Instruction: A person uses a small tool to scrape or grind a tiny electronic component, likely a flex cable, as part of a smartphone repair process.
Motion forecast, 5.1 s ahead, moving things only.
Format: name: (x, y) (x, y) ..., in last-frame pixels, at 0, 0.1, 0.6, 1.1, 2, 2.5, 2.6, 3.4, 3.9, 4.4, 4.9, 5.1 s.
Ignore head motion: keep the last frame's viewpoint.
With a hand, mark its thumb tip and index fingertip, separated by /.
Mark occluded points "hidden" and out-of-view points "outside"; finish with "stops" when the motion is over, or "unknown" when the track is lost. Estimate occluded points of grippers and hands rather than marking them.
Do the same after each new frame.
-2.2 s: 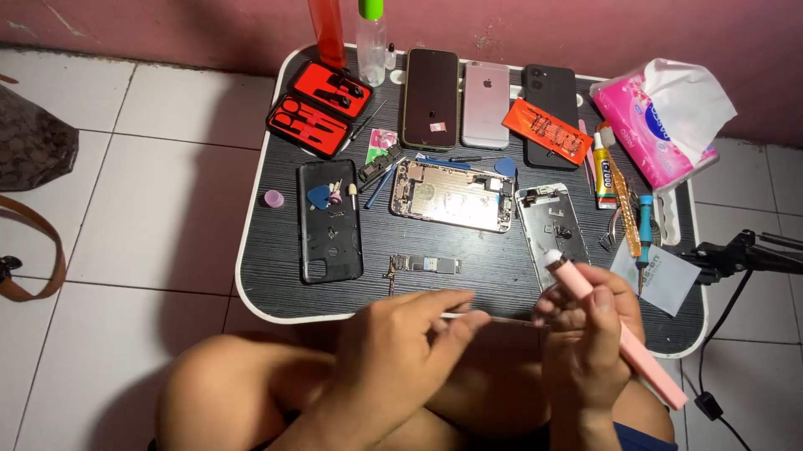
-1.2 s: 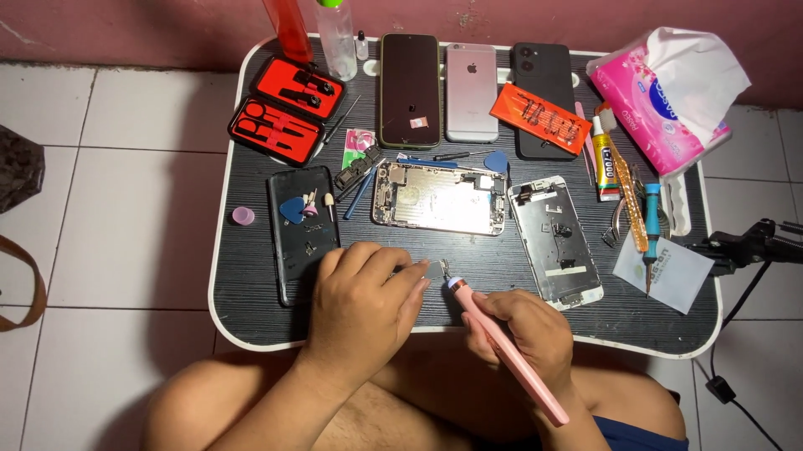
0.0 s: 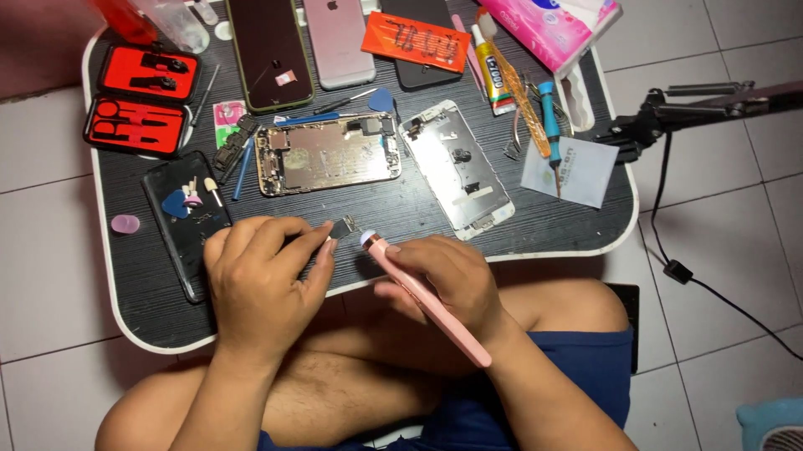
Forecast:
pink rotary grinder pen: (427, 299) (505, 340) (622, 326) (741, 319) (413, 280) (419, 286) (418, 284) stops
small phone logic board: (334, 231) (329, 227) (279, 205) (274, 209) (296, 229) (304, 232) stops
left hand: (328, 242)/(326, 229) (323, 239)/(323, 226) (273, 213)/(271, 201) (270, 219)/(269, 207) (299, 242)/(301, 227) (308, 241)/(309, 230) (307, 240)/(308, 231) (311, 243)/(314, 227) stops
right hand: (375, 292)/(392, 255) (454, 358)/(455, 298) (618, 331)/(614, 305) (731, 341)/(756, 275) (372, 260)/(378, 246) (381, 266)/(385, 250) (381, 265)/(385, 249) (377, 263)/(383, 248) (375, 267)/(382, 252) stops

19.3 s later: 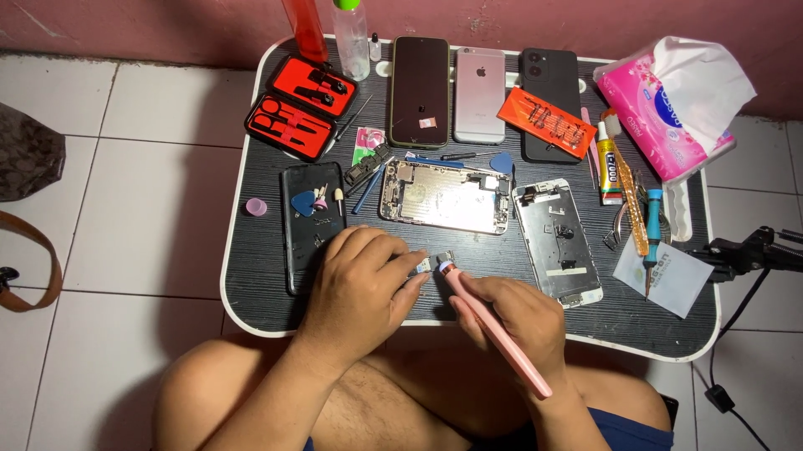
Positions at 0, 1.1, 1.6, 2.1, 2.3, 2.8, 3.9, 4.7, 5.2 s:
right hand: (456, 298)/(469, 280) (457, 302)/(470, 286) (459, 304)/(471, 285) (461, 303)/(474, 285) (461, 304)/(473, 286) (460, 307)/(472, 289) stops

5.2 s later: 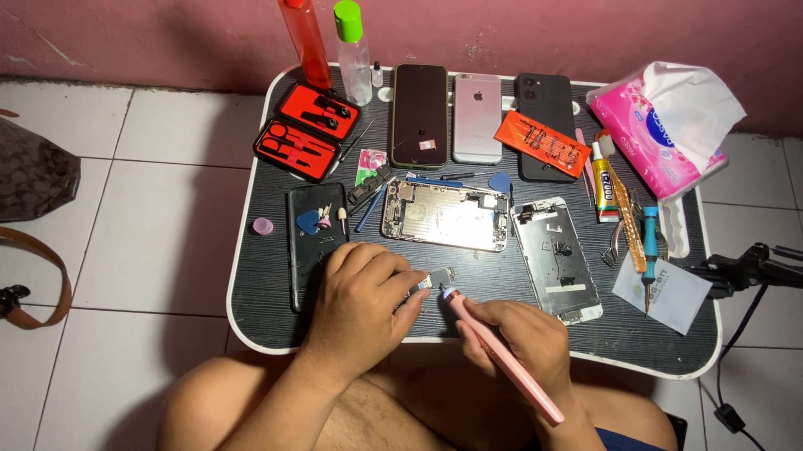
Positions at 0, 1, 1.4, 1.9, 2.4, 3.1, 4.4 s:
right hand: (462, 325)/(475, 310) (458, 322)/(471, 305) (457, 318)/(471, 299) stops

